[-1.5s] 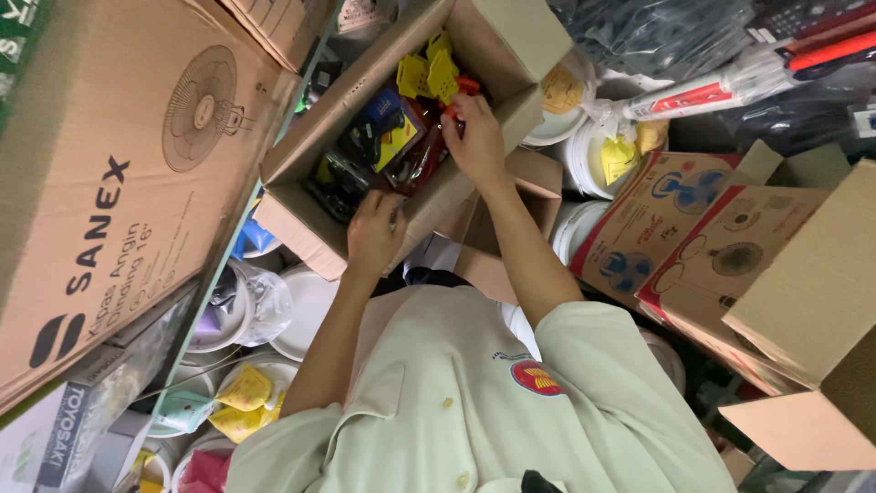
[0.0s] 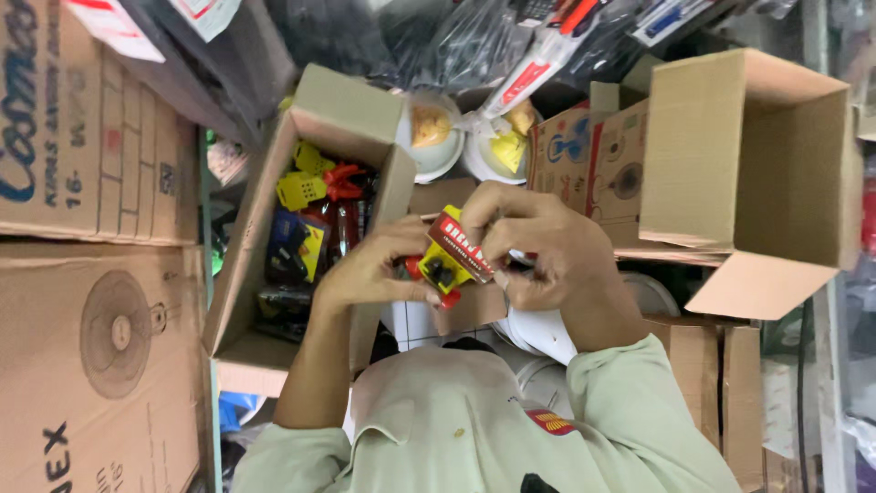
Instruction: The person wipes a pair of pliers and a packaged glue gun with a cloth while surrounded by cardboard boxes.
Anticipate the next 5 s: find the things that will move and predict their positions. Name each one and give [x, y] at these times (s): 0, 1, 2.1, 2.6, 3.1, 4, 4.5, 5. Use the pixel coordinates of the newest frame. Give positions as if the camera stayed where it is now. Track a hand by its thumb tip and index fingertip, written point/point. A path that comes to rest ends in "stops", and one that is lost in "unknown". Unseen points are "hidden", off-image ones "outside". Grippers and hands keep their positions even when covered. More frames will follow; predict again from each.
red-handled pliers on yellow card: [441, 267] [538, 155] [542, 149] [552, 165] [566, 181] [540, 194] stops
pale green cloth: [520, 257] [569, 235] [659, 179] [581, 228] [666, 198] [588, 201] [572, 198] [604, 215]
left hand: [434, 302]/[437, 259] [583, 160]/[578, 149] [551, 167]/[555, 148] [562, 184]/[563, 166] [568, 198]/[569, 177] [543, 208]/[543, 194] [514, 196]/[542, 194] [529, 195]/[547, 196]
right hand: [493, 250]/[499, 246] [563, 217]/[556, 190] [679, 156]/[693, 142] [580, 197]/[578, 193] [649, 199]/[676, 188] [591, 196]/[593, 180] [566, 210]/[567, 189] [596, 204]/[596, 187]

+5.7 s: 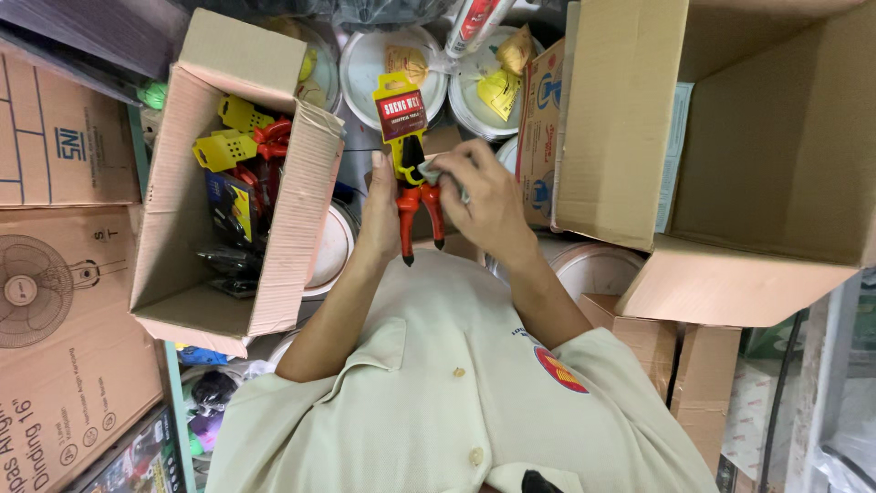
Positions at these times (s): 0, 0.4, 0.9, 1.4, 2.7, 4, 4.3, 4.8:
red-handled pliers on yellow card: [409, 162] [411, 168] [399, 167] [388, 159] [386, 148] [393, 155] [383, 149] [373, 140]
pale green cloth: [437, 171] [436, 184] [459, 195] [433, 200] [431, 178] [413, 193] [450, 193] [413, 198]
left hand: [373, 159]/[419, 145] [363, 169]/[419, 151] [369, 168]/[409, 148] [394, 174]/[403, 152] [388, 151]/[403, 138] [403, 156]/[403, 141] [377, 144]/[396, 127] [356, 135]/[376, 118]
right hand: [448, 180]/[440, 161] [435, 197]/[424, 177] [454, 177]/[448, 158] [415, 211]/[410, 168] [431, 205]/[421, 186] [422, 204]/[405, 191] [447, 181]/[438, 167] [424, 213]/[411, 201]

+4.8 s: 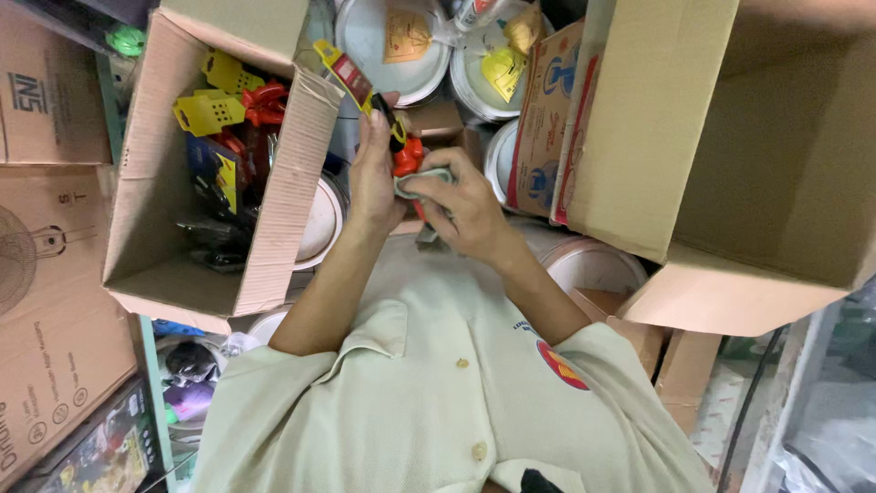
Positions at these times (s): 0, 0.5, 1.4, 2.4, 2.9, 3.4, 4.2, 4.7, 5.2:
red-handled pliers on yellow card: [383, 120] [435, 160] [452, 166] [423, 157] [358, 113] outside outside outside outside
pale green cloth: [424, 188] [508, 134] [477, 201] [496, 155] [412, 194] outside outside outside outside
left hand: [367, 114]/[388, 96] [435, 171]/[457, 159] [459, 199]/[464, 167] [431, 176]/[437, 156] [389, 122]/[354, 97] outside outside outside outside
right hand: [434, 204]/[423, 191] [507, 150]/[510, 131] [463, 159]/[464, 138] [510, 157]/[514, 143] [404, 193]/[400, 138] outside outside outside outside

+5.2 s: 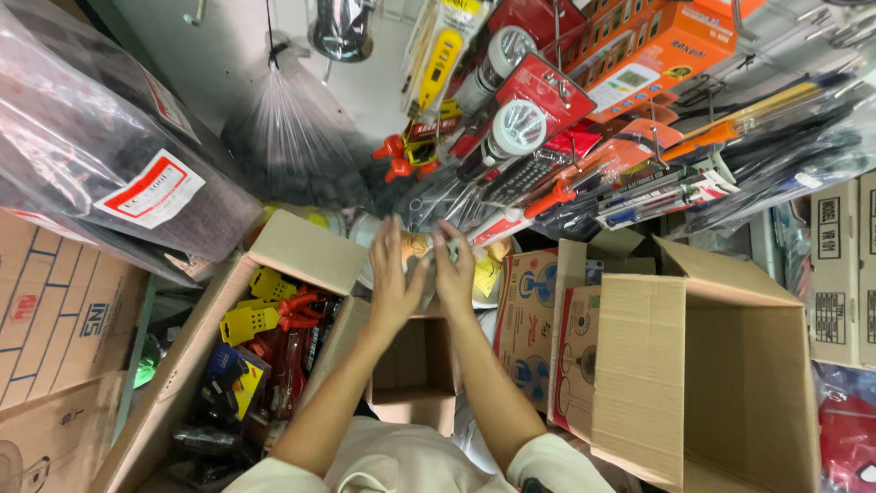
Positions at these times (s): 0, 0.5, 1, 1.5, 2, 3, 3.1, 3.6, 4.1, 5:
red-handled pliers on yellow card: [264, 318] [264, 318] [264, 318] [264, 318] [264, 318] [320, 348] [362, 328] [413, 367] [369, 397] [436, 442]
pale green cloth: [441, 257] [426, 383] outside outside [261, 401] [324, 461] [348, 477] outside outside outside
left hand: [425, 261]/[393, 220] [417, 391]/[415, 359] outside outside [243, 388]/[221, 377] outside outside outside outside outside
right hand: [438, 238]/[440, 223] [439, 398]/[436, 368] outside [313, 475]/[309, 477] [253, 404]/[244, 389] [296, 458]/[310, 417] [325, 473]/[330, 444] outside outside outside

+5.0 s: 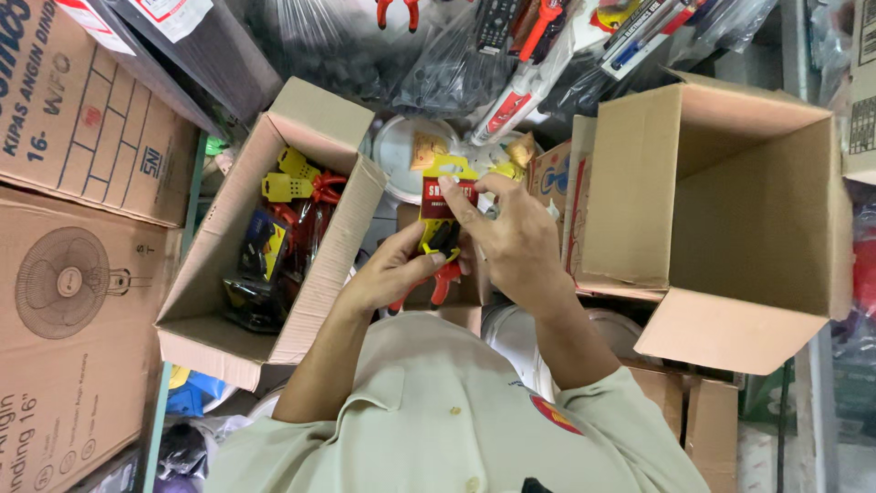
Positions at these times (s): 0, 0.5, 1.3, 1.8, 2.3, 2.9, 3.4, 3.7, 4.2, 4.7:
red-handled pliers on yellow card: [439, 236] [438, 240] [430, 236] [427, 240] [423, 238] [412, 227] [411, 218] [418, 214] [410, 215] [402, 198]
pale green cloth: [550, 212] [531, 201] [531, 178] [492, 145] [422, 220] [430, 222] [434, 220] [467, 218] [457, 225] [454, 220]
left hand: [441, 259]/[457, 233] [438, 263]/[455, 236] [433, 260]/[445, 234] [428, 262]/[444, 233] [426, 249]/[434, 227] [425, 251]/[420, 209] [389, 211]/[418, 201] [384, 216]/[423, 202] [399, 213]/[424, 213] [407, 203]/[416, 181]
right hand: [475, 226]/[444, 187] [501, 184]/[506, 156] [546, 165]/[537, 139] [485, 163]/[487, 137] [449, 232]/[436, 214] [423, 228]/[423, 205] [434, 228]/[436, 206] [456, 224]/[454, 204] [440, 229]/[440, 209] [450, 229]/[455, 201]

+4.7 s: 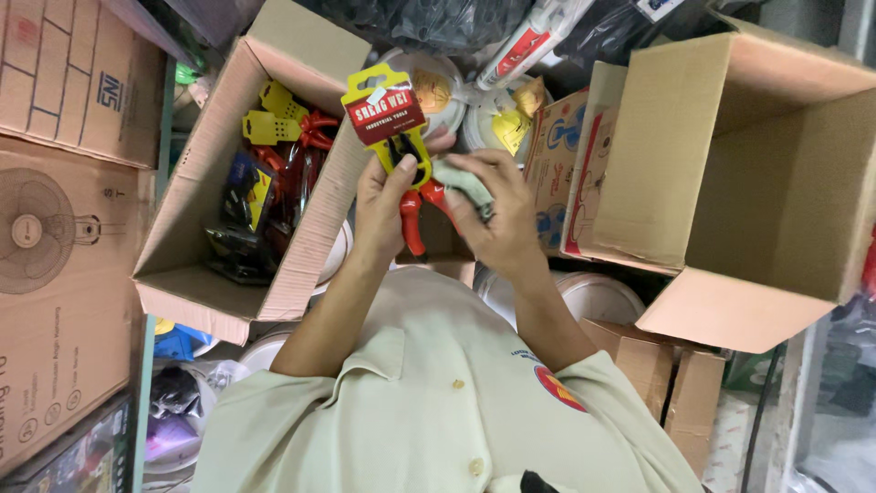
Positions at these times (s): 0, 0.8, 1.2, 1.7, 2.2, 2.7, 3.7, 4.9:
red-handled pliers on yellow card: [404, 153] [386, 139] [430, 151] [407, 149] [384, 133] [399, 148] [302, 107] [344, 123]
pale green cloth: [463, 183] [418, 198] [467, 207] [501, 189] [495, 184] [488, 192] [446, 235] [459, 230]
left hand: [410, 160]/[421, 134] [402, 149]/[387, 105] [424, 160]/[421, 122] [412, 147]/[443, 142] [390, 131]/[420, 127] [405, 147]/[424, 142] [302, 107]/[315, 77] [345, 124]/[370, 99]
right hand: [458, 194]/[465, 162] [417, 221]/[418, 176] [446, 205]/[456, 169] [469, 187]/[482, 162] [485, 169]/[481, 159] [475, 198]/[467, 175] [462, 228]/[449, 211] [473, 202]/[464, 192]

